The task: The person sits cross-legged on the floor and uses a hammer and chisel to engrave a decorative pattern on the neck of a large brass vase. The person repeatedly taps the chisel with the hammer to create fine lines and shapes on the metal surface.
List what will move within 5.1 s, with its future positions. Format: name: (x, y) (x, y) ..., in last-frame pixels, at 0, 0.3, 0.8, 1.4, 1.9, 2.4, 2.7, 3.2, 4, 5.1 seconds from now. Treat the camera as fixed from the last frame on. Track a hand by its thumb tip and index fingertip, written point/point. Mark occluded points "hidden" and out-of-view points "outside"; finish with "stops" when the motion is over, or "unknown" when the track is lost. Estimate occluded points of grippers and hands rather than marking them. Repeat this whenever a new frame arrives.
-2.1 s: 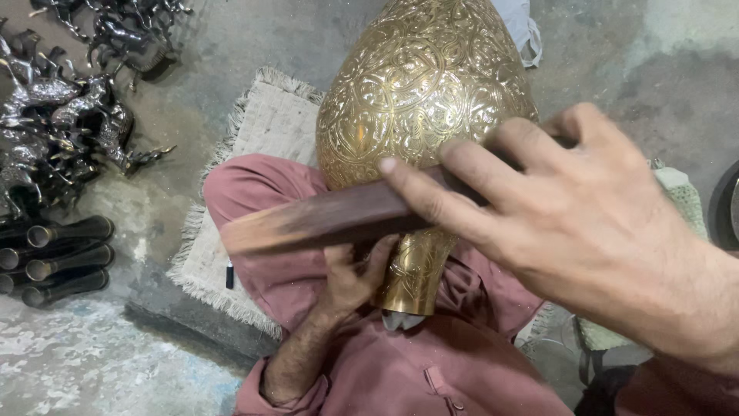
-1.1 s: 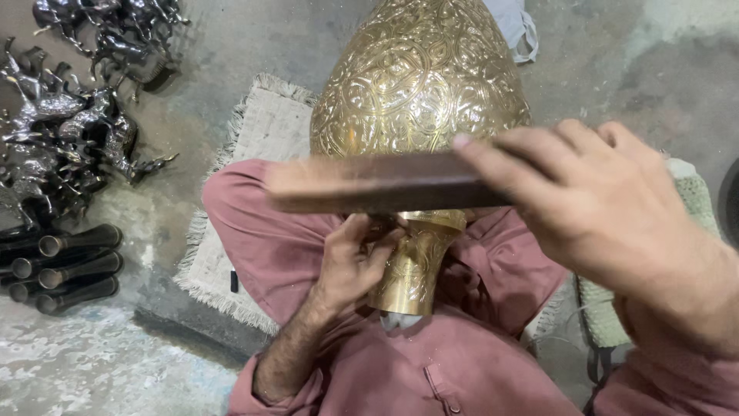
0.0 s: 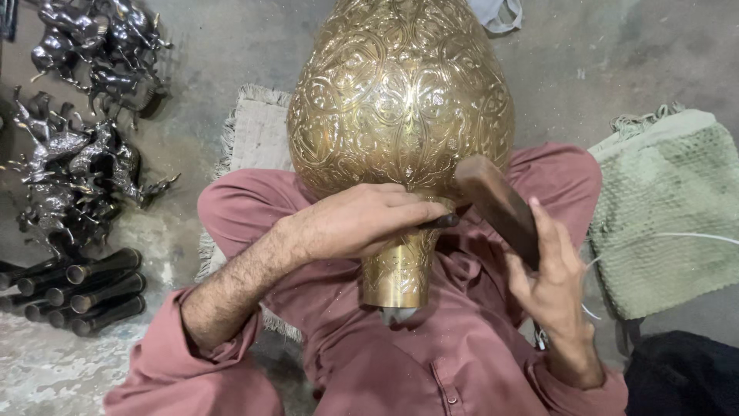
dark wooden hammer stick: (514, 223) (521, 248) (562, 261) (524, 291) (525, 237) (483, 182) (485, 182) (475, 173) (528, 211) (500, 237)
small dark metal chisel: (434, 222) (430, 229) (436, 234) (432, 247) (361, 216) (377, 231) (374, 234) (390, 227) (421, 230) (443, 248)
left hand: (406, 239)/(448, 210) (407, 241)/(447, 212) (399, 244)/(445, 223) (400, 247)/(441, 242) (366, 231)/(370, 203) (384, 247)/(365, 205) (382, 249)/(363, 218) (391, 247)/(382, 213) (411, 249)/(426, 214) (404, 252)/(461, 233)
right hand: (513, 251)/(535, 202) (523, 267)/(540, 236) (521, 267)/(589, 241) (509, 300)/(540, 267) (481, 250)/(502, 224) (511, 210)/(503, 159) (509, 198)/(453, 152) (494, 196)/(468, 136) (510, 243)/(539, 181) (489, 266)/(518, 227)

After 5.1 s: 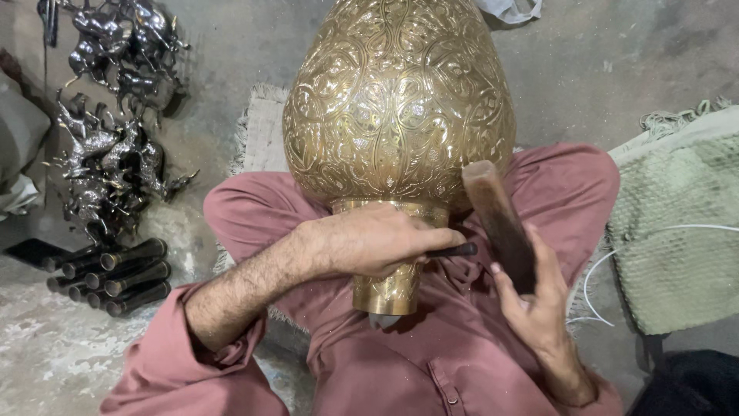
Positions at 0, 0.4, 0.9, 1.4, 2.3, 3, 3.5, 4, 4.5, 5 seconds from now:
dark wooden hammer stick: (510, 240) (545, 263) (534, 245) (505, 208) (494, 182) (459, 150) (603, 165) (561, 186) (515, 178) (435, 154)
small dark metal chisel: (445, 251) (446, 254) (433, 241) (417, 227) (385, 227) (366, 220) (418, 230) (411, 221) (405, 221) (379, 231)
left hand: (406, 253)/(464, 237) (405, 258)/(464, 240) (420, 258)/(449, 228) (407, 247)/(420, 217) (388, 246)/(377, 207) (373, 237)/(365, 202) (409, 247)/(431, 212) (402, 240)/(414, 203) (401, 240)/(409, 199) (383, 245)/(378, 224)
right hand: (498, 269)/(530, 230) (511, 291)/(570, 266) (517, 274)/(549, 235) (526, 244)/(515, 188) (526, 202)/(498, 153) (516, 161)/(467, 115) (560, 218)/(619, 139) (557, 217)/(568, 151) (537, 211)/(519, 151) (456, 171)/(390, 142)

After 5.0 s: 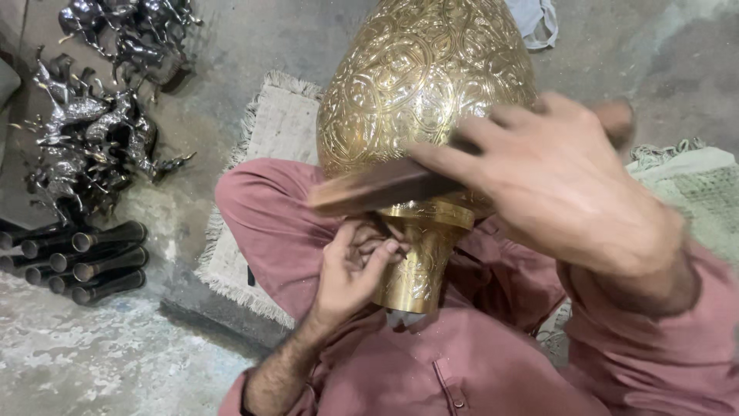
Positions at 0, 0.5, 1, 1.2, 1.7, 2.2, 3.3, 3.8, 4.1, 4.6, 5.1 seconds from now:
dark wooden hammer stick: (462, 159) (399, 178) (443, 174) (426, 169) (453, 142) (466, 160) (503, 180) (520, 194) (526, 258) (533, 314) (528, 261)
small dark metal chisel: (387, 232) (372, 247) (374, 245) (373, 238) (379, 232) (383, 235) (407, 225) (433, 242) (449, 272) (445, 276) (427, 254)
left hand: (390, 246)/(386, 225) (388, 257)/(367, 240) (386, 253)/(371, 239) (386, 250)/(374, 238) (389, 243)/(375, 220) (391, 244)/(378, 229) (405, 246)/(404, 212) (425, 257)/(450, 226) (424, 274)/(463, 265) (421, 282)/(461, 272) (411, 265)/(436, 242)
right hand: (480, 178)/(419, 144) (451, 194)/(366, 148) (455, 201)/(363, 158) (430, 208)/(355, 139) (478, 152)/(412, 110) (492, 167)/(408, 140) (523, 194)/(498, 146) (505, 230)/(538, 176) (510, 282)/(555, 241) (520, 316)/(586, 301) (534, 294)/(552, 255)

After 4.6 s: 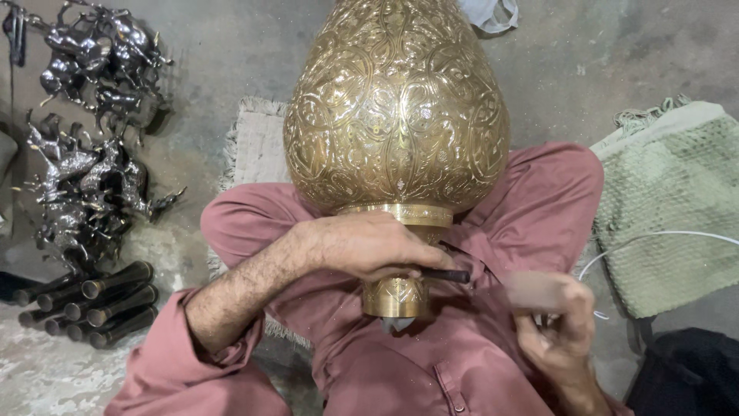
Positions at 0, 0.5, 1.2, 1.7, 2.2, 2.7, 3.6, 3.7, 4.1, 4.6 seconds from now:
dark wooden hammer stick: (537, 298) (524, 246) (435, 174) (369, 185) (501, 166) (569, 149) (557, 206) (524, 218) (549, 214) (522, 184)
small dark metal chisel: (439, 274) (418, 254) (362, 250) (361, 250) (402, 222) (419, 226) (438, 233) (434, 235) (436, 233) (404, 220)
left hand: (416, 283)/(455, 267) (404, 267)/(426, 241) (370, 257)/(358, 247) (375, 264)/(359, 249) (402, 242)/(407, 209) (411, 243)/(426, 206) (426, 249)/(447, 221) (423, 252)/(438, 225) (423, 252)/(443, 222) (403, 240)/(406, 205)
right hand: (526, 301)/(585, 279) (536, 278)/(545, 237) (413, 211)/(360, 175) (392, 203)/(311, 173) (503, 213)/(513, 150) (511, 213)/(524, 204) (524, 219)/(541, 208) (539, 227)/(534, 203) (527, 227)/(533, 212) (522, 194)/(524, 174)

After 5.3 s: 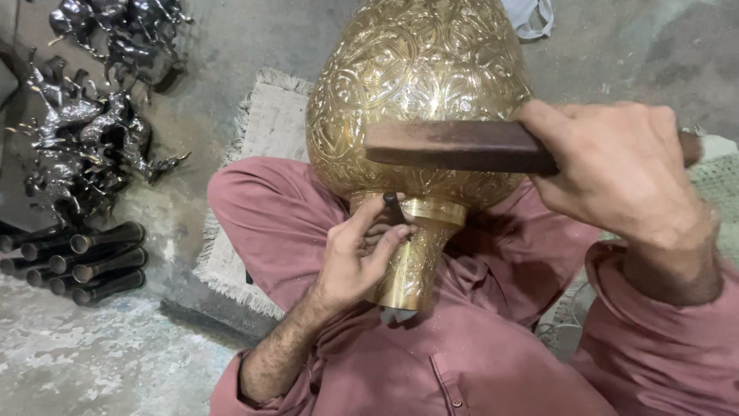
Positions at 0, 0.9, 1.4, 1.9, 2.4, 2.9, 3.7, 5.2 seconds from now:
dark wooden hammer stick: (520, 147) (508, 157) (504, 155) (527, 197) (524, 191) (496, 143) (489, 158) (562, 178)
small dark metal chisel: (397, 215) (398, 218) (406, 214) (435, 216) (402, 213) (398, 211) (398, 214) (436, 218)
left hand: (398, 232)/(395, 199) (400, 233)/(398, 211) (407, 234)/(400, 202) (430, 234)/(438, 200) (402, 229)/(396, 189) (393, 225)/(394, 195) (401, 231)/(396, 205) (428, 236)/(445, 200)
right hand: (533, 151)/(531, 128) (527, 160)/(540, 156) (506, 159)/(508, 154) (546, 210)/(534, 179) (538, 210)/(533, 173) (511, 152)/(501, 129) (524, 155)/(510, 148) (535, 202)/(548, 164)

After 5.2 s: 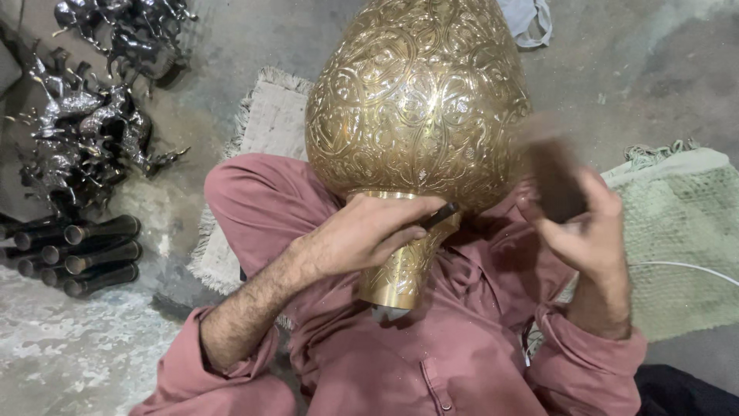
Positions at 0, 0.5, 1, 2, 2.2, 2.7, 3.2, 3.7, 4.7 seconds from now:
dark wooden hammer stick: (557, 185) (569, 209) (528, 213) (461, 141) (486, 144) (508, 169) (478, 180) (485, 176) (549, 269)
small dark metal chisel: (432, 220) (444, 226) (437, 231) (392, 220) (399, 216) (393, 226) (396, 229) (401, 224) (450, 255)
left hand: (423, 237)/(440, 202) (430, 241)/(454, 212) (427, 244)/(451, 214) (395, 238)/(389, 204) (396, 236)/(393, 204) (401, 242)/(390, 212) (394, 241)/(389, 228) (401, 242)/(400, 216) (434, 259)/(471, 245)
right hand: (530, 208)/(543, 171) (529, 215)/(539, 205) (531, 227)/(529, 189) (490, 143)/(474, 135) (502, 157)/(488, 137) (527, 172)/(527, 165) (506, 173)/(495, 173) (508, 179)/(489, 169) (509, 266)/(524, 255)

